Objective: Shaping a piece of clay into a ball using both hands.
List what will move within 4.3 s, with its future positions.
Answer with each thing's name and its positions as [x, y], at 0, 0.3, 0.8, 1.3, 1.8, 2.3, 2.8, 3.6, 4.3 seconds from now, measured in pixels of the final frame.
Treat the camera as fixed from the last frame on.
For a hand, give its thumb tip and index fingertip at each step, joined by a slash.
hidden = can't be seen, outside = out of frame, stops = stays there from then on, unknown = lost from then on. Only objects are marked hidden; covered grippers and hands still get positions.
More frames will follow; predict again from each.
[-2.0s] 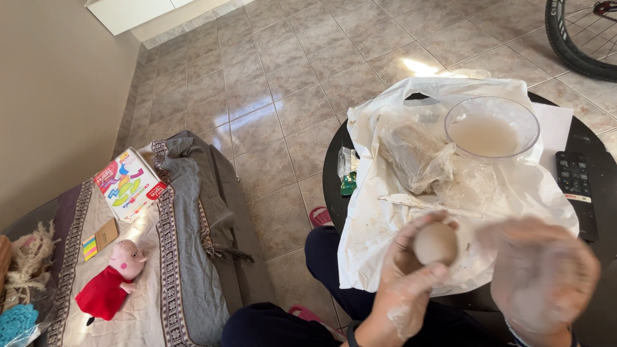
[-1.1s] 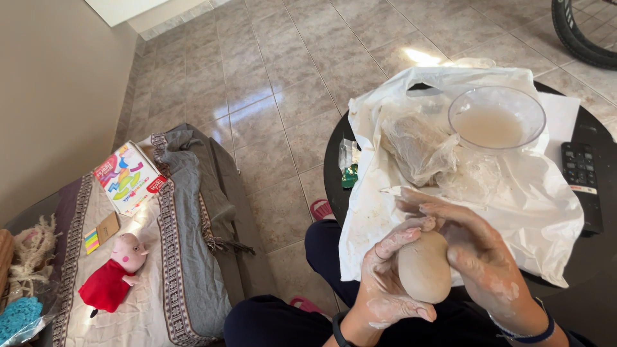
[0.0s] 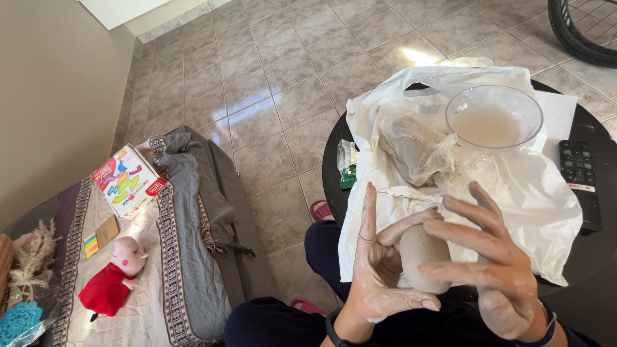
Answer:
smooth oval lump of clay: [424, 259] [432, 268] [437, 268] [422, 261] [425, 257] [429, 247] [432, 209] [420, 221] [414, 230]
left hand: [433, 307]/[368, 187] [440, 320]/[371, 189] [440, 316]/[374, 190] [429, 297]/[369, 183] [419, 275]/[382, 191] [407, 251]/[407, 202] [403, 232]/[409, 204] [419, 250]/[414, 208] [428, 259]/[390, 220]
right hand: [491, 292]/[427, 268] [495, 266]/[430, 227] [485, 293]/[419, 257] [457, 314]/[433, 255] [417, 278]/[405, 237] [416, 267]/[411, 218] [445, 230]/[426, 196] [442, 230]/[421, 210] [431, 269]/[426, 213]

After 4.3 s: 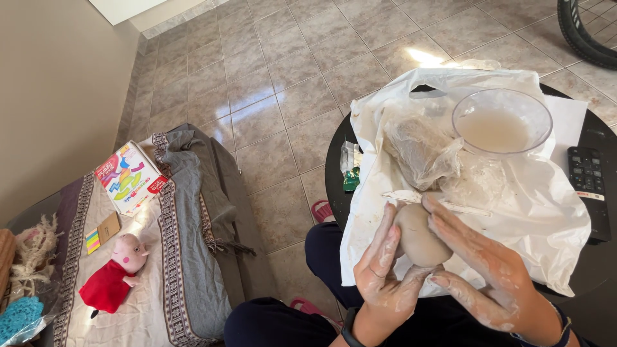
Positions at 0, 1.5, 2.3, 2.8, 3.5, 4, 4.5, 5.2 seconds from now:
smooth oval lump of clay: [422, 235] [442, 249] [407, 215] [417, 229] [415, 248] [399, 236] [409, 256] [449, 242]
left hand: [435, 265]/[398, 225] [441, 278]/[419, 216] [415, 245]/[365, 190] [431, 265]/[385, 194] [437, 288]/[396, 207] [412, 270]/[387, 201] [404, 271]/[417, 220] [431, 259]/[439, 215]
right hand: [438, 275]/[435, 218] [471, 290]/[434, 225] [536, 294]/[462, 270] [450, 260]/[428, 200] [469, 308]/[429, 245] [462, 311]/[440, 267] [413, 279]/[398, 245] [439, 271]/[448, 222]

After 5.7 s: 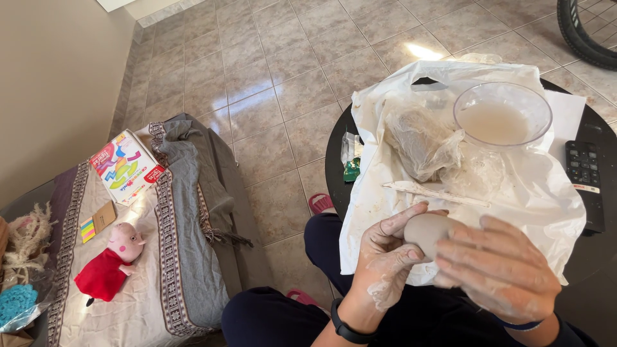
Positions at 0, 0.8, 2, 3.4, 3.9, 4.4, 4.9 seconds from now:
smooth oval lump of clay: [434, 236] [408, 213] [422, 235] hidden [428, 267] [408, 264] [423, 260]
left hand: [421, 252]/[424, 206] [408, 233]/[387, 194] [389, 219]/[406, 202] [407, 227]/[449, 220] [399, 229]/[434, 229] [381, 221]/[405, 207] [352, 251]/[356, 197]
right hand: [439, 275]/[445, 259] [420, 247]/[421, 195] [404, 267]/[420, 214] [478, 261]/[454, 256] [486, 286]/[442, 260] [443, 265]/[415, 240] [434, 235]/[407, 236]

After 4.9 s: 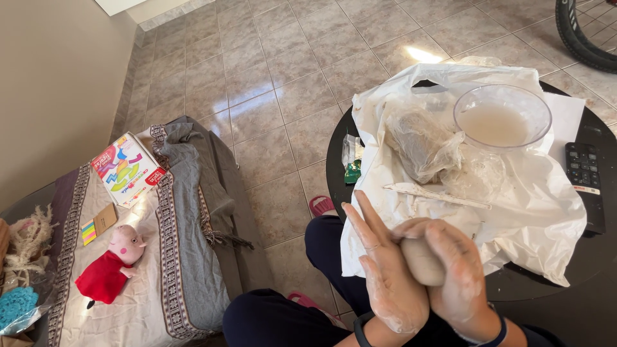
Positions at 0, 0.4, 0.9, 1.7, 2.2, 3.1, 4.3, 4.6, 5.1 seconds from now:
smooth oval lump of clay: [425, 258] [443, 250] [414, 258] [442, 274] [429, 257] [413, 268] [418, 262] [405, 265] [400, 264]
left hand: [353, 250]/[358, 196] [383, 226]/[415, 201] [387, 221]/[412, 212] [372, 227]/[411, 189] [388, 225]/[432, 211] [355, 227]/[388, 187] [380, 228]/[417, 216] [372, 224]/[401, 222] [366, 227]/[394, 210]
right hand: [436, 233]/[408, 234] [477, 210]/[450, 234] [504, 236]/[465, 252] [415, 258]/[419, 254] [435, 255]/[431, 251] [411, 269]/[392, 232] [438, 261]/[433, 283] [462, 284]/[445, 295] [414, 279]/[399, 249]

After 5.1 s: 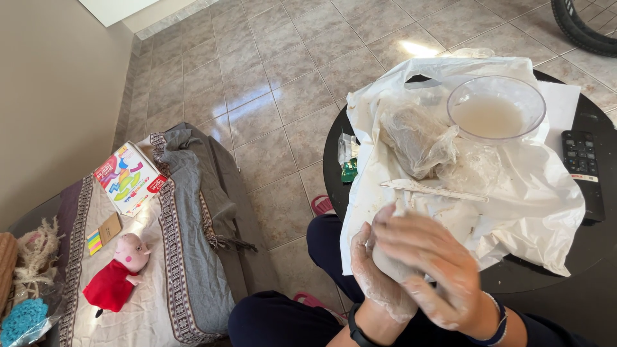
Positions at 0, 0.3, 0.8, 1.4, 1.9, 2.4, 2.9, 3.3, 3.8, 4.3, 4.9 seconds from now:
smooth oval lump of clay: [397, 261] [400, 264] [406, 264] [413, 263] [408, 265] [416, 264] [423, 263] [428, 263] [438, 269] [457, 272] [376, 250]
left hand: [363, 225]/[390, 207] [348, 230]/[370, 187] [371, 226]/[407, 200] [370, 222]/[402, 216] [338, 224]/[365, 177] [375, 224]/[413, 197] [385, 225]/[426, 203] [401, 222]/[433, 208] [418, 232]/[447, 224] [455, 246]/[465, 256] [330, 233]/[329, 189]
right hand: [410, 276]/[394, 246] [377, 276]/[367, 246] [414, 257]/[414, 264] [471, 267]/[464, 291] [390, 280]/[376, 250] [428, 261]/[424, 271] [421, 268]/[408, 274] [461, 245]/[453, 278] [496, 248]/[476, 277] [534, 283]/[502, 298] [383, 264]/[380, 203]

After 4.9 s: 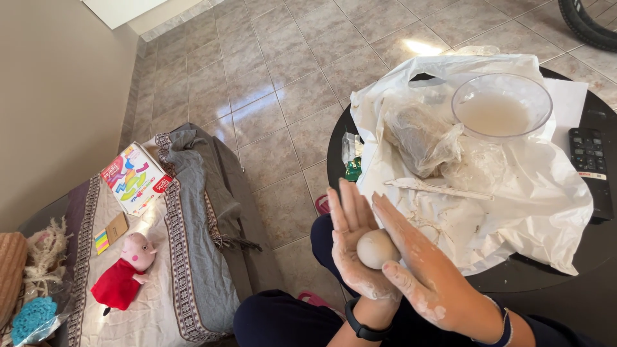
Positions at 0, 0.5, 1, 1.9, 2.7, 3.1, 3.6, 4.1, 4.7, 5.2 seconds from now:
smooth oval lump of clay: [378, 250] [388, 263] [412, 264] [371, 248] [392, 251] [384, 249] [377, 243] [370, 241] [357, 245] [388, 255]
left hand: [332, 233]/[331, 188] [337, 245]/[341, 197] [376, 240]/[423, 210] [333, 221]/[362, 218] [342, 228]/[378, 196] [333, 227]/[370, 209] [324, 225]/[360, 210] [323, 224]/[349, 206] [325, 221]/[339, 206] [351, 239]/[344, 187]
right hand: [385, 264]/[382, 203] [386, 275]/[373, 231] [409, 264]/[390, 237] [380, 301]/[360, 246] [387, 283]/[374, 228] [381, 307]/[367, 252] [386, 325]/[362, 264] [419, 273]/[387, 218] [434, 338]/[391, 304] [382, 296]/[379, 225]

